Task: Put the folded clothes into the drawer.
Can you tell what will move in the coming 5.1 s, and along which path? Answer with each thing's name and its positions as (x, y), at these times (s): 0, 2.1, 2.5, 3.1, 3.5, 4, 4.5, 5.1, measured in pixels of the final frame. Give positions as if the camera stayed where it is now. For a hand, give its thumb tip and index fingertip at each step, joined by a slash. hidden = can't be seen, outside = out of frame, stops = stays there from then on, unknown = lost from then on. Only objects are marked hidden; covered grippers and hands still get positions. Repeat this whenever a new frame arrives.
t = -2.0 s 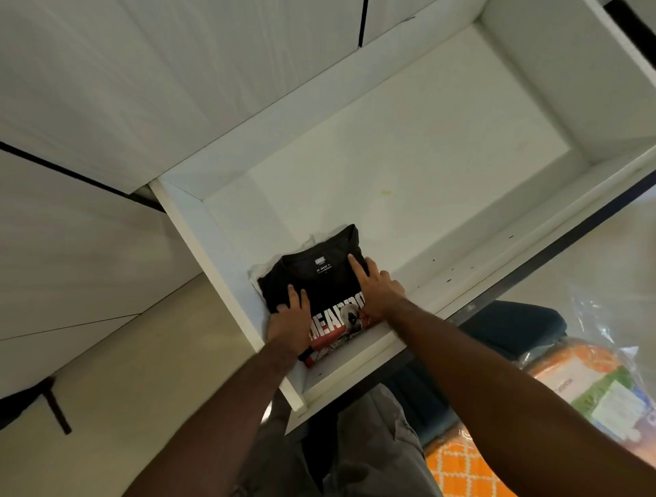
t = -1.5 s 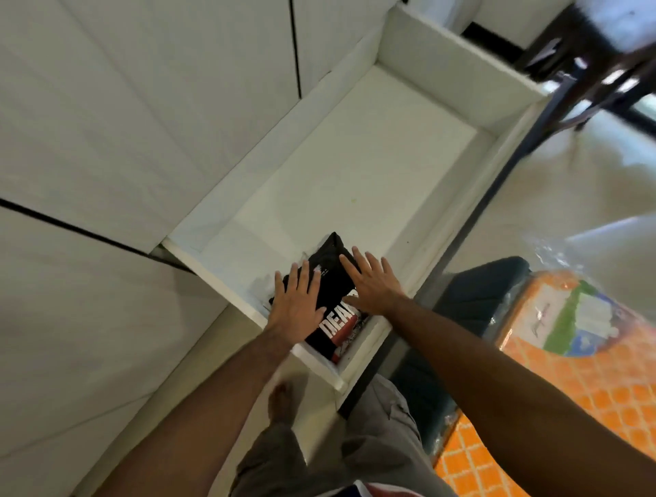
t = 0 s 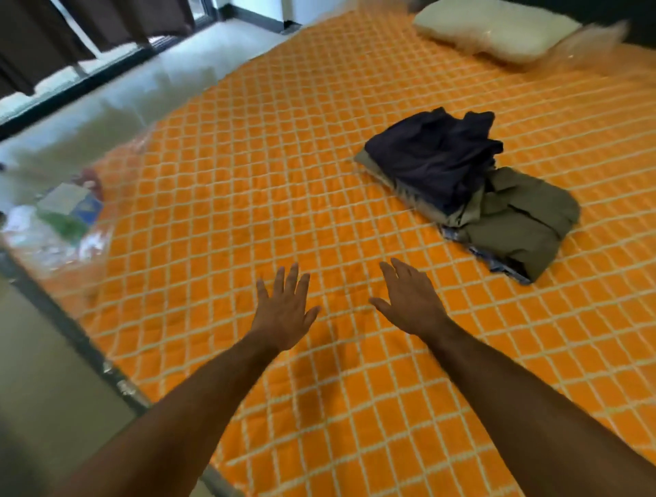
stack of folded pants with navy pair on top: (433, 159) (396, 190) (365, 262) (370, 270) (360, 278) (341, 397) outside hidden
right hand: (370, 296)/(383, 260) (388, 229)/(390, 240) (355, 316)/(366, 310) (448, 280)/(430, 284) (380, 285)/(401, 278) (380, 401)/(388, 380) outside/(222, 440) outside

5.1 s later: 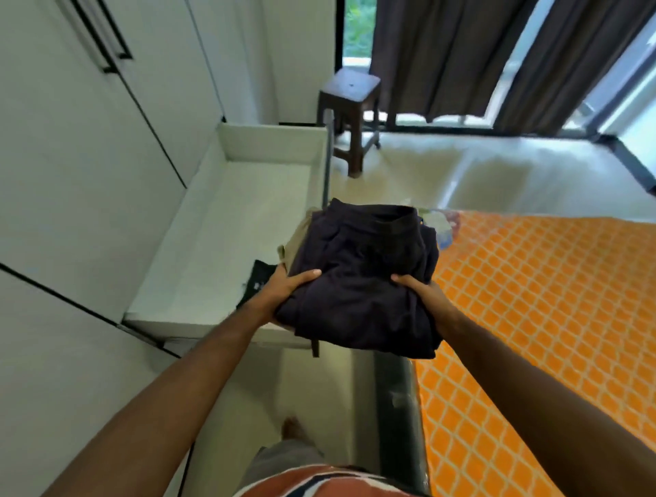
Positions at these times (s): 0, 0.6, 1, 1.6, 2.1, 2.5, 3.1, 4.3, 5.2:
stack of folded pants with navy pair on top: (361, 277) (265, 171) (262, 184) (277, 211) (271, 201) stops
left hand: (322, 271)/(307, 259) (245, 194)/(222, 200) (261, 210)/(250, 233) (281, 237)/(267, 258) (290, 228)/(267, 222) (284, 225)/(264, 214) (324, 256)/(314, 233) outside/(624, 484) outside/(632, 496)
right hand: (390, 278)/(396, 273) (283, 164)/(289, 164) (266, 176)/(259, 173) (284, 204)/(280, 201) (272, 210)/(269, 191) (277, 204)/(276, 188) (330, 250)/(337, 224) outside outside

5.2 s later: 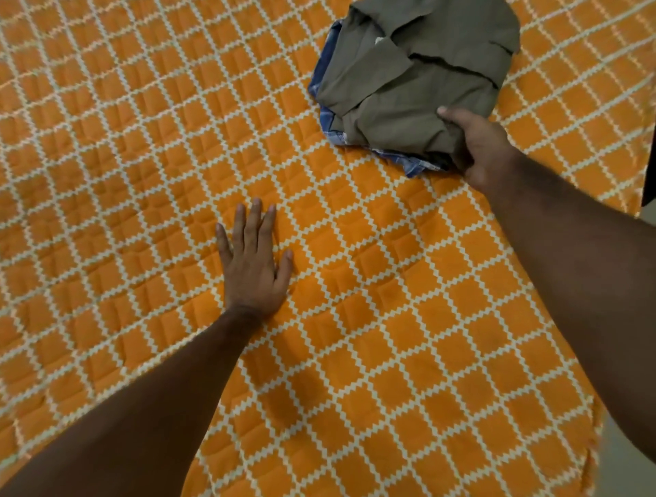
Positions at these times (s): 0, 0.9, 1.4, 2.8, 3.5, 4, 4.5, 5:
stack of folded shirts with olive shirt on top: (415, 80) (266, 327) outside hidden hidden outside outside outside
left hand: (288, 248)/(268, 207) (216, 365)/(202, 324) outside unknown
right hand: (434, 104)/(447, 119) (224, 435)/(240, 408) (193, 486)/(202, 477) unknown

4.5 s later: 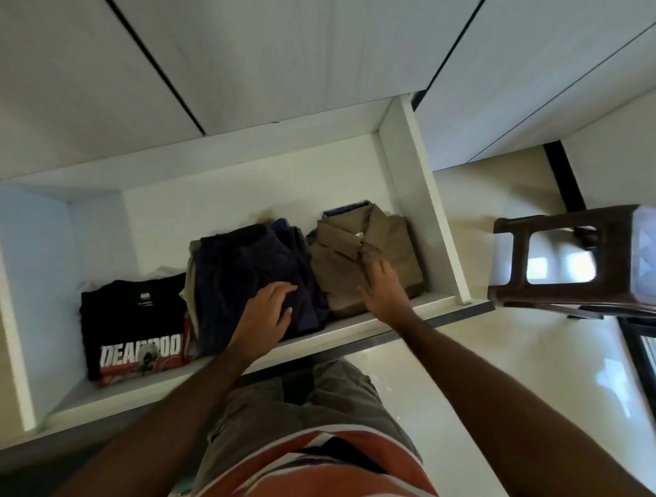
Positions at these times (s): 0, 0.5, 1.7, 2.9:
white wardrobe drawer: (236, 256) (236, 256) (243, 212) (223, 139)
left hand: (291, 309)/(294, 289) (240, 354)/(228, 319) (210, 277)/(195, 242) (191, 157)/(162, 130)
right hand: (359, 291)/(366, 266) (279, 346)/(285, 311) (262, 268)/(262, 237) (230, 157)/(226, 121)

